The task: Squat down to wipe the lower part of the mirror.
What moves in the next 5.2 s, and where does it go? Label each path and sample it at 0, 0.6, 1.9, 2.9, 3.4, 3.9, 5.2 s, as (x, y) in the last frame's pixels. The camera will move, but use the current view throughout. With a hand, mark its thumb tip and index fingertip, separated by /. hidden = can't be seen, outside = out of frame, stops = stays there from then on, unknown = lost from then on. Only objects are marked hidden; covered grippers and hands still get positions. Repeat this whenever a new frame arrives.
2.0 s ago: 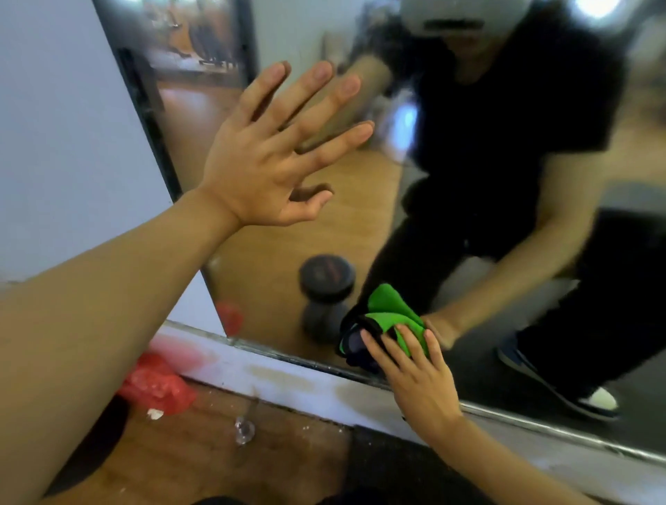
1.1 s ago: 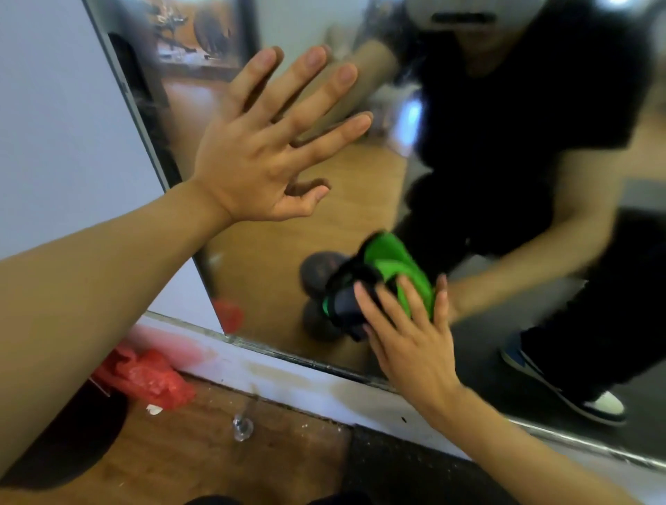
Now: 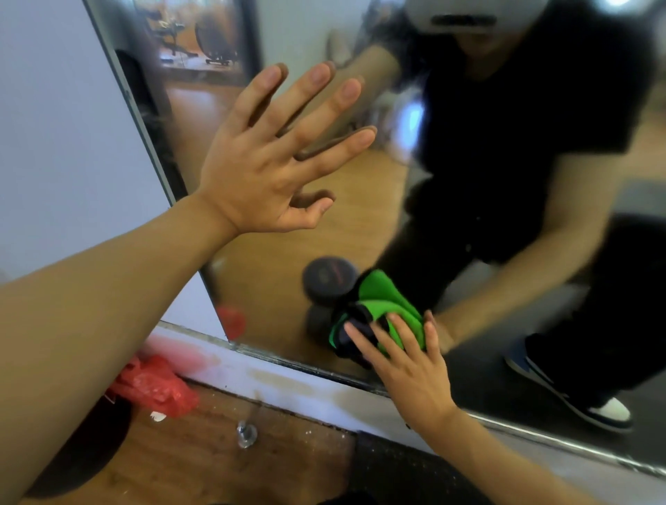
green and gray cleaning cloth: (379, 325) (381, 291) (489, 182) (532, 235) (548, 239) (537, 247) (655, 314)
left hand: (334, 178)/(361, 107) (333, 177)/(361, 103) (331, 179)/(363, 107) (533, 137)/(654, 59) (534, 136)/outside stops
right hand: (390, 352)/(360, 314) (385, 320)/(369, 277) (472, 240)/(455, 149) (517, 265)/(510, 205) (510, 313)/(505, 230) (519, 286)/(506, 240) (623, 334)/(618, 290)

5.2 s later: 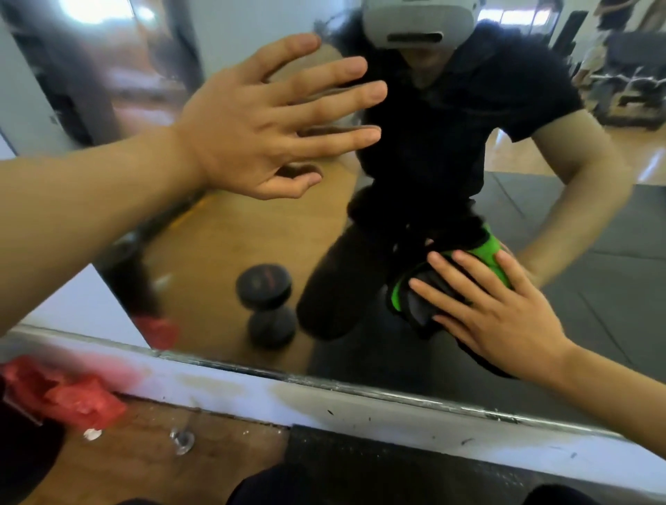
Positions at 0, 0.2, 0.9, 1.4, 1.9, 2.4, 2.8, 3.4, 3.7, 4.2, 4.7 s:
green and gray cleaning cloth: (451, 283) (416, 283) (305, 282) (296, 312) (303, 338) (307, 359) (296, 285) (295, 326) (396, 379) (340, 379) (300, 334)
left hand: (321, 152)/(371, 99) (326, 162)/(372, 99) (333, 177)/(376, 101) (331, 175)/(372, 103) (327, 170)/(372, 103) (326, 237)/(367, 176) (331, 228)/(368, 176) stops
right hand: (441, 302)/(420, 266) (403, 306)/(382, 269) (317, 307)/(280, 273) (307, 337)/(272, 303) (329, 360)/(287, 324) (337, 378)/(295, 354) (302, 304)/(280, 271) (311, 351)/(281, 314) (426, 389)/(383, 364) (365, 393)/(326, 380) (312, 354)/(274, 323)

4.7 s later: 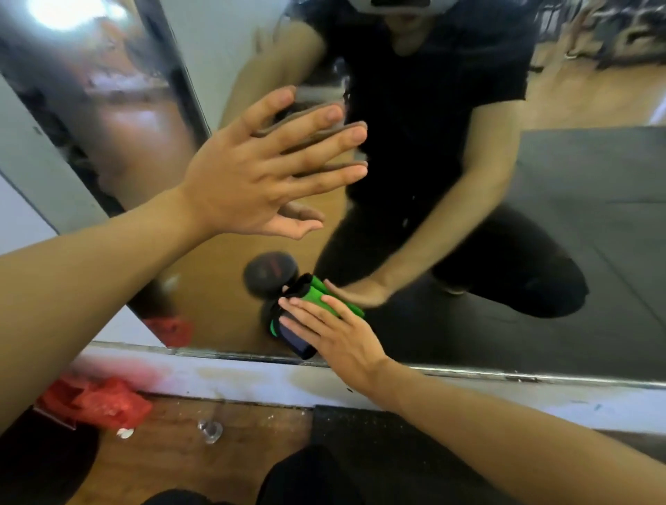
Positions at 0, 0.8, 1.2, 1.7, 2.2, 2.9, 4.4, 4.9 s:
green and gray cleaning cloth: (310, 318) (438, 279) (462, 185) (457, 100) (427, 177) (496, 127) (356, 243) (435, 266)
left hand: (327, 202)/(360, 142) (328, 204)/(360, 140) (326, 197)/(350, 123) (322, 183)/(327, 95) (320, 179)/(318, 86) (321, 179)/(320, 86) (336, 200)/(359, 125) (331, 186)/(358, 122)
right hand: (324, 336)/(281, 309) (406, 294)/(445, 254) (414, 201)/(453, 148) (403, 131)/(428, 61) (388, 193)/(403, 143) (441, 137)/(496, 76) (364, 259)/(326, 228) (435, 278)/(402, 247)

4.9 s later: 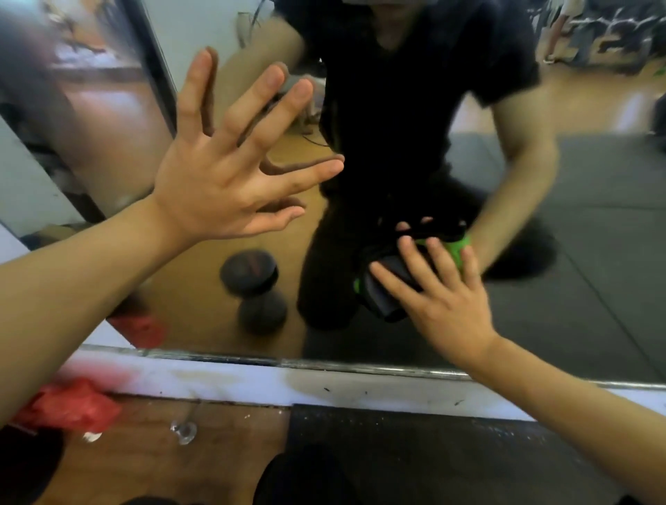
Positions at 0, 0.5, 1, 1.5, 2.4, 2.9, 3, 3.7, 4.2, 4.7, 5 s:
green and gray cleaning cloth: (411, 274) (444, 306) (431, 317) (404, 340) (340, 353) (448, 350) (428, 326) (416, 215) (533, 193) (627, 170) (626, 168)
right hand: (411, 285)/(379, 255) (465, 317)/(415, 291) (461, 326)/(408, 304) (427, 342)/(380, 332) (365, 376)/(319, 352) (485, 350)/(434, 334) (454, 340)/(407, 317) (388, 240)/(393, 193) (478, 208)/(517, 156) (553, 187)/(625, 131) (560, 177)/(633, 126)

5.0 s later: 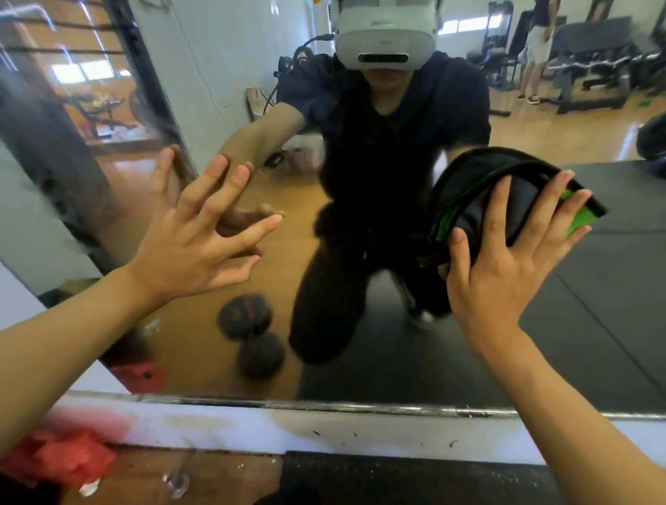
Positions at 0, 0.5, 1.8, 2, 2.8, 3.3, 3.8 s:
green and gray cleaning cloth: (512, 208) (531, 212) (427, 266) (475, 244) (485, 198) (410, 261) (360, 360)
left hand: (260, 241)/(272, 197) (351, 204)/(359, 105) (346, 194)/(375, 127) (347, 195)/(377, 127) (349, 196)/(378, 124) (352, 198)/(380, 128) (351, 192)/(378, 126)
right hand: (464, 218)/(510, 175) (492, 217)/(535, 179) (403, 276)/(403, 241) (432, 256)/(457, 214) (448, 217)/(468, 171) (390, 276)/(384, 241) (387, 377)/(340, 349)

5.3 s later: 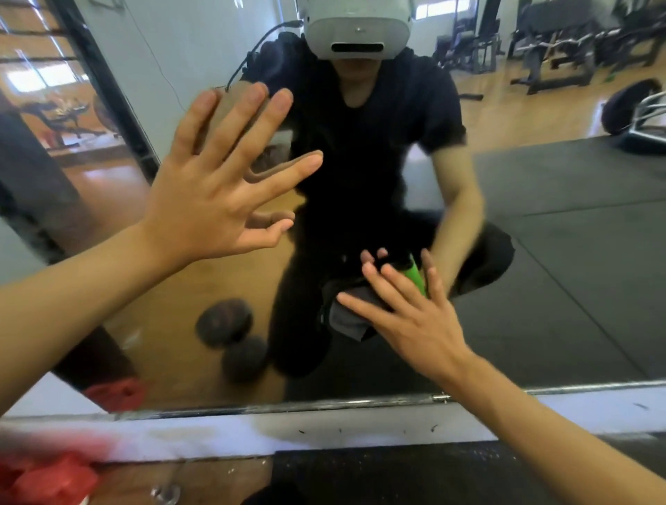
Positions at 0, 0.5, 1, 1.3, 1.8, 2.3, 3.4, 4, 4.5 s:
green and gray cleaning cloth: (375, 300) (418, 218) (459, 173) (384, 253) (537, 140) (379, 201) (461, 229) (469, 240) (512, 268)
left hand: (291, 199)/(308, 130) (291, 201)/(307, 131) (288, 202)/(304, 133) (287, 201)/(304, 132) (291, 201)/(304, 130) (284, 194)/(301, 123) (308, 212)/(319, 137) (415, 216)/(458, 143) (402, 220)/(459, 166)
right hand: (379, 304)/(346, 285) (395, 233)/(392, 188) (422, 192)/(441, 142) (360, 266)/(365, 221) (487, 165)/(544, 124) (349, 222)/(362, 167) (437, 238)/(451, 198) (423, 251)/(442, 209) (475, 272)/(504, 239)

